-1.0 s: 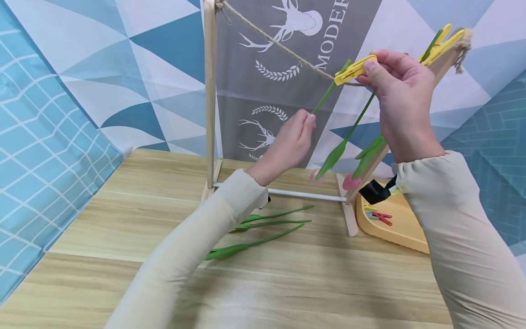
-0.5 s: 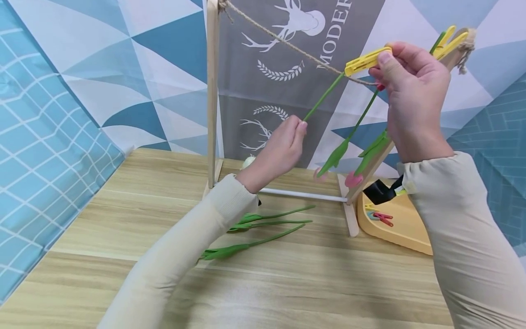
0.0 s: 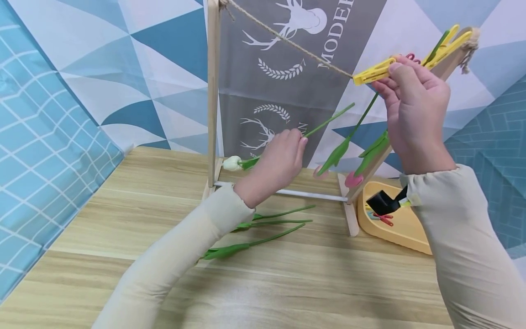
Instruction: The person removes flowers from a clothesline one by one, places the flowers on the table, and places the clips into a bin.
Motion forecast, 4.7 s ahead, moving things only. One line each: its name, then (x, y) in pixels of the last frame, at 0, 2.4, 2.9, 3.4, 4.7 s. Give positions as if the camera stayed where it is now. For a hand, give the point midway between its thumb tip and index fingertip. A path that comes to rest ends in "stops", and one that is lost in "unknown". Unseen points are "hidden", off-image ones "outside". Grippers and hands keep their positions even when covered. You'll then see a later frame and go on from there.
white tulip: (284, 147) (239, 228) (238, 239) (236, 248) (232, 256)
yellow clothespin: (375, 71) hidden hidden (404, 210) (395, 210)
left hand: (298, 145) (271, 232) (266, 242) (265, 254) (256, 263)

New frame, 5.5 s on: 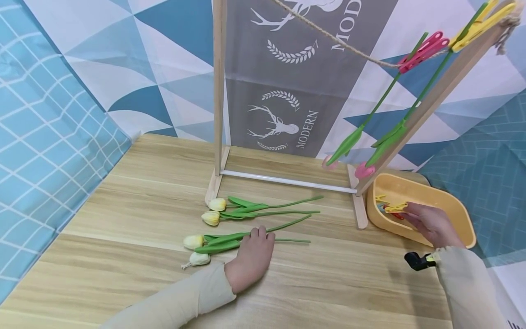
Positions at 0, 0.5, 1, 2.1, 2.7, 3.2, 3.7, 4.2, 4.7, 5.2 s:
white tulip: (240, 249) (235, 240) (233, 240) (255, 249) stops
yellow clothespin: (397, 208) (393, 212) (391, 215) stops
left hand: (261, 247) (262, 243) (260, 242) (256, 241) (254, 230) (253, 215) (263, 198) (262, 184) (272, 170) (286, 155)
right hand: (402, 204) (394, 209) (394, 215) (397, 221) (394, 203) (385, 190) (379, 179) (377, 172) (380, 160) (389, 145)

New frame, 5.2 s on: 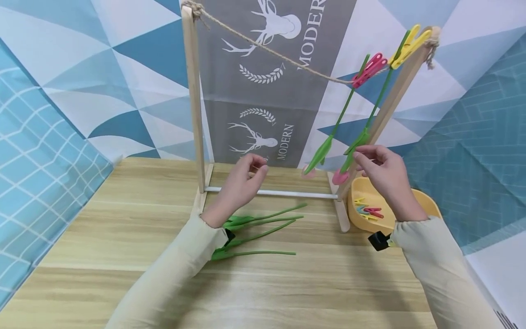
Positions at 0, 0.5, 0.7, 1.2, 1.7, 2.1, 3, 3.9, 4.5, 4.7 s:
left hand: (262, 166) (277, 150) (283, 145) (299, 137) (306, 135) (311, 129) (326, 112) (341, 101) (347, 105) (350, 106)
right hand: (353, 150) (355, 134) (358, 129) (362, 118) (368, 99) (377, 78) (375, 60) stops

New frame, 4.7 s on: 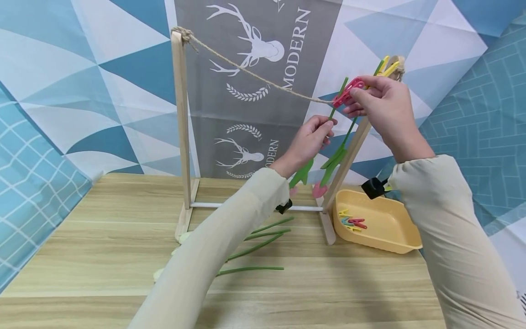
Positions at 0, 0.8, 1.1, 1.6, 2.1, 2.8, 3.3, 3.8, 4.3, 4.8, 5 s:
pale pink tulip: (323, 133) (323, 133) (320, 135) (309, 137) (299, 149) (271, 177) (260, 185) (251, 189) (248, 193) (237, 201) (233, 205)
red clothespin: (348, 92) (349, 96) (348, 97) (352, 96) (356, 97) (369, 97) (370, 100) (372, 109) (374, 127) (381, 145) (384, 157)
left hand: (331, 122) (332, 125) (329, 126) (316, 134) (305, 146) (292, 169) (284, 177) (280, 178) (276, 183) (265, 196) (261, 201)
right hand: (347, 81) (354, 84) (355, 86) (361, 84) (368, 86) (381, 89) (381, 96) (385, 111) (384, 125) (389, 143) (393, 155)

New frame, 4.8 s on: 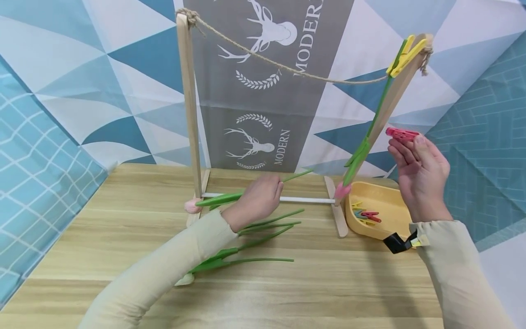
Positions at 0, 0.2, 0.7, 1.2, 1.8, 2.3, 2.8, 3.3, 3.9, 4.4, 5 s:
pale pink tulip: (247, 194) (242, 198) (234, 208) (227, 221) (222, 235) (216, 256) (214, 266) (210, 279) (211, 288) stops
red clothespin: (403, 135) (405, 149) (407, 179) (401, 195) (387, 207) (384, 209) (381, 209) (377, 208) (374, 208) stops
left hand: (276, 189) (271, 194) (263, 206) (257, 220) (252, 238) (250, 255) (247, 268) (246, 278) (247, 290) stops
right hand: (413, 133) (416, 147) (416, 176) (409, 191) (393, 204) (388, 206) (385, 207) (379, 207) (376, 207) stops

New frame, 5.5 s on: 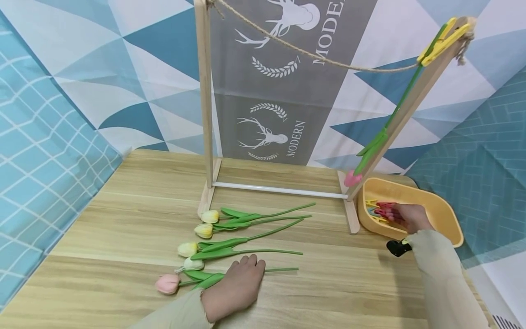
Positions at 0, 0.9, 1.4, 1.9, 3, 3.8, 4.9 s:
pale pink tulip: (222, 276) (220, 277) (216, 279) (249, 315) stops
left hand: (255, 280) (256, 277) (256, 278) (260, 268) (294, 179) (360, 116) (403, 90)
right hand: (389, 207) (392, 208) (392, 209) (398, 201) (411, 152) (477, 42) (451, 22)

